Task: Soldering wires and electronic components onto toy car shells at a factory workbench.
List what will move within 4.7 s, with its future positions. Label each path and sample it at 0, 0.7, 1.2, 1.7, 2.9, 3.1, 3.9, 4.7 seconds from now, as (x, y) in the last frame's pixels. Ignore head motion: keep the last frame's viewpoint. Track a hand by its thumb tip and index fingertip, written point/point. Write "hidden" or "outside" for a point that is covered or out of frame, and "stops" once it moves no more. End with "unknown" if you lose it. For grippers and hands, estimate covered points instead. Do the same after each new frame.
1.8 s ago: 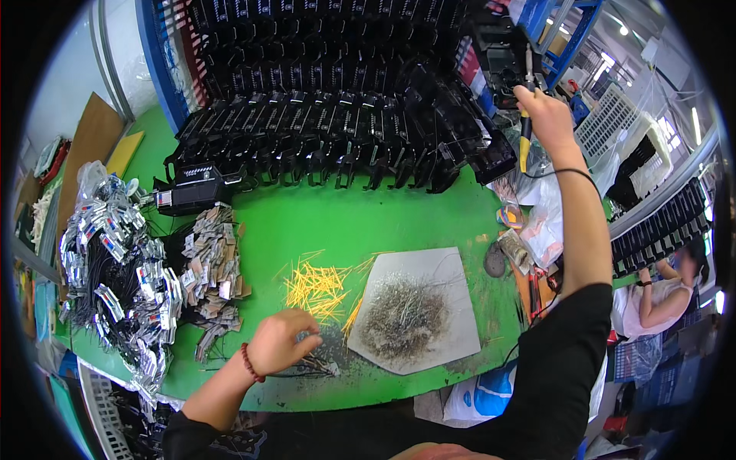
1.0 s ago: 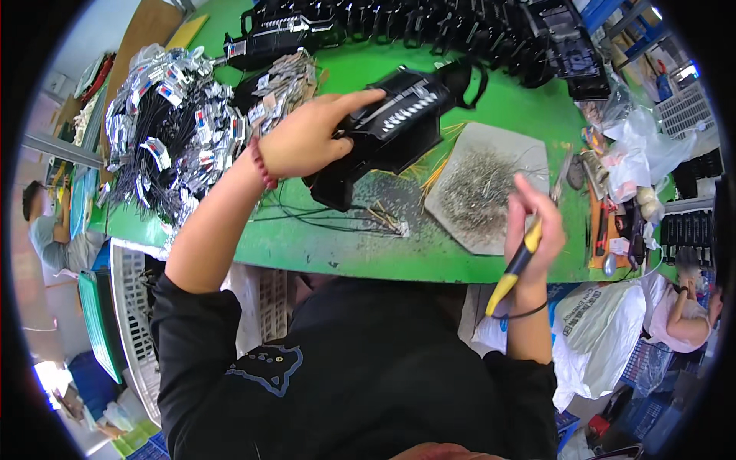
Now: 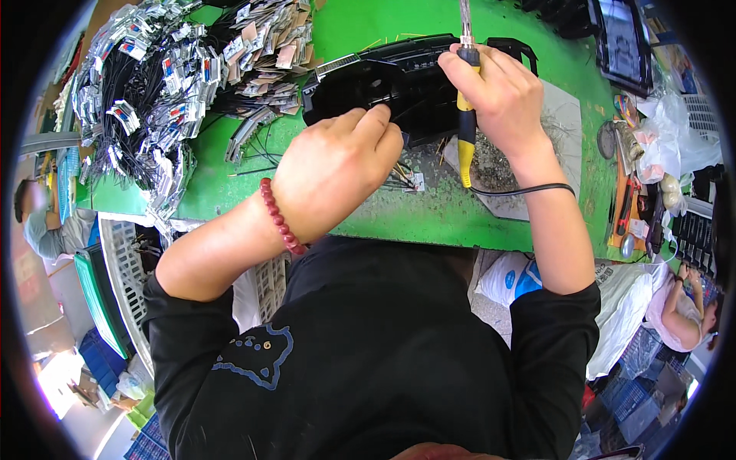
yellow and black soldering iron: (467, 101) (472, 96) (456, 194) (469, 204) (465, 212) (465, 215) (464, 199) (457, 198)
left hand: (367, 149)/(391, 122) (396, 162)/(396, 158) (407, 185)/(406, 176) (406, 180)/(404, 174) unknown
right hand: (461, 71)/(451, 64) (462, 73)/(447, 58) (420, 180)/(434, 158) (434, 186)/(453, 164) (433, 186)/(447, 171) (434, 188)/(444, 174) (424, 178)/(445, 153) (427, 175)/(445, 155)

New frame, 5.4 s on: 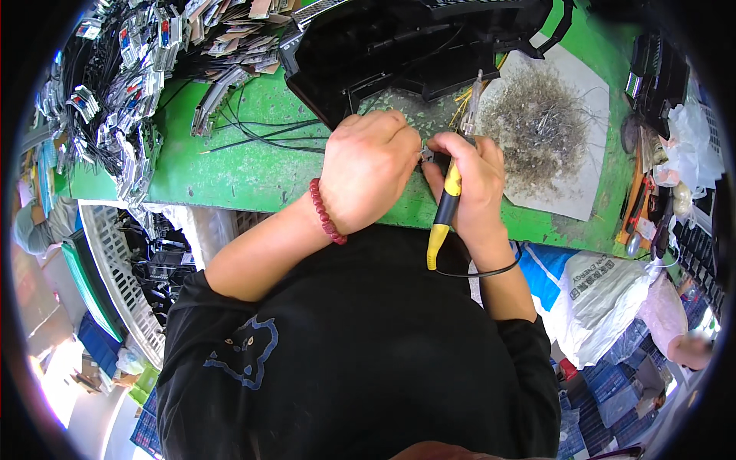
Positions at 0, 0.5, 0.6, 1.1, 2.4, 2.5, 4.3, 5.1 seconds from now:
yellow and black soldering iron: (453, 181) (452, 185) (452, 186) (591, 245) (572, 226) (565, 224) (507, 225) (505, 223)
right hand: (434, 167)/(439, 139) (432, 167)/(444, 137) (434, 167)/(443, 137) (598, 233)/(587, 197) (564, 200)/(568, 197) (554, 201)/(557, 198) (479, 201)/(493, 199) (476, 199)/(491, 194)

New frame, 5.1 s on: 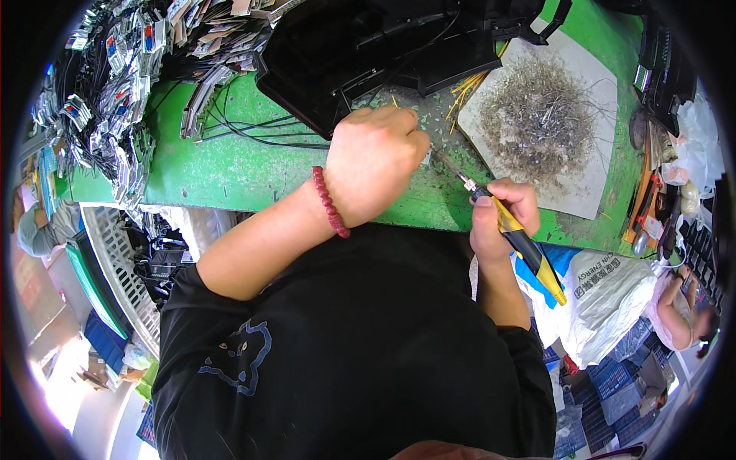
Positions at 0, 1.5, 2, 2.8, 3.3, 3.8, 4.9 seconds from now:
yellow and black soldering iron: (506, 222) (492, 208) (531, 217) (582, 224) (574, 224) (512, 220) (514, 218)
right hand: (475, 197)/(492, 192) (459, 176)/(469, 160) (528, 211)/(521, 159) (571, 194)/(575, 193) (567, 201)/(572, 197) (485, 194)/(500, 190) (489, 201)/(510, 185)

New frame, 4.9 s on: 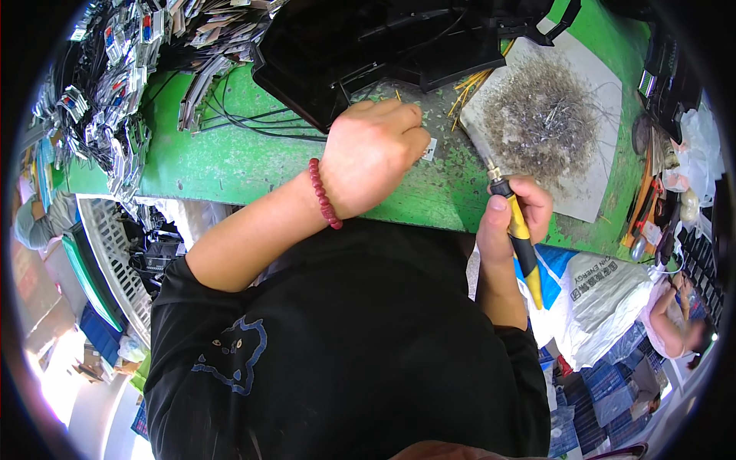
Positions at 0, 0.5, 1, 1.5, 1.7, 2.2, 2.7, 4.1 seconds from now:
yellow and black soldering iron: (514, 219) (466, 198) (456, 202) (451, 195) (452, 194) (525, 226) (505, 224) (496, 210)
right hand: (490, 201)/(512, 186) (447, 177)/(453, 175) (445, 188)/(440, 180) (440, 181)/(428, 171) (439, 180)/(431, 169) (513, 210)/(511, 170) (475, 202)/(488, 190) (467, 166)/(481, 161)

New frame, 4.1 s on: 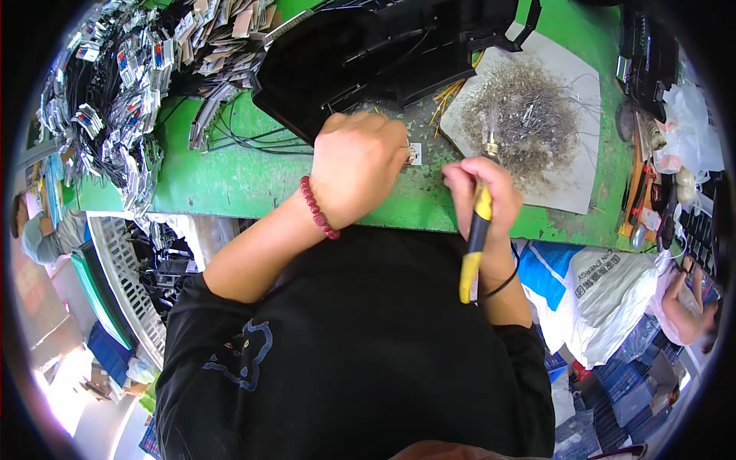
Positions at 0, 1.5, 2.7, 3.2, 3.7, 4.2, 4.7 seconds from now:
yellow and black soldering iron: (482, 207) (498, 213) (455, 181) (437, 188) (440, 187) (447, 196) (467, 193)
left hand: (401, 149)/(394, 150) (402, 151)/(396, 151) (403, 150)/(399, 140) (401, 150)/(399, 138) (374, 102)/(408, 88) (395, 153)/(408, 139) (403, 149)/(407, 138)
right hand: (451, 169)/(463, 163) (479, 207)/(503, 187) (423, 151)/(443, 143) (426, 181)/(420, 167) (425, 177)/(421, 166) (434, 177)/(432, 166) (435, 160)/(452, 151)

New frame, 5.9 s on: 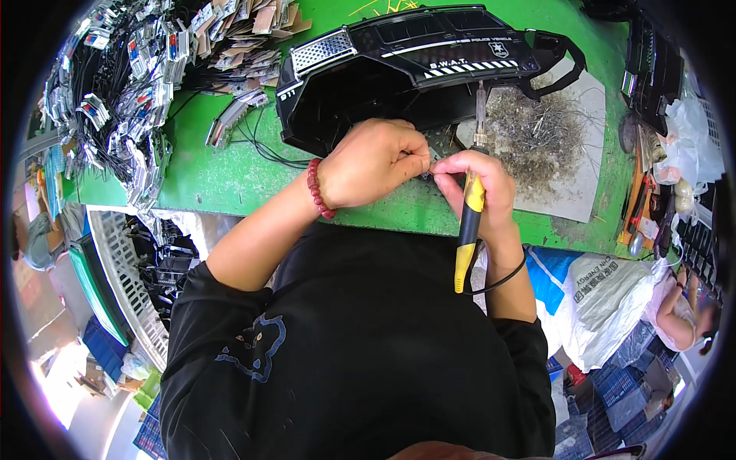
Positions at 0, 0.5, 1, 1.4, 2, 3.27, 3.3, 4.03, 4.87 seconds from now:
yellow and black soldering iron: (474, 193) (467, 196) (461, 190) (529, 231) (509, 239) (504, 242) (504, 242) (511, 237) (500, 239)
right hand: (439, 175)/(454, 160) (433, 182)/(444, 168) (434, 177)/(443, 164) (521, 225)/(516, 169) (481, 222)/(496, 211) (475, 222)/(493, 214) (475, 222)/(493, 213) (487, 217)/(499, 209) (467, 217)/(484, 210)

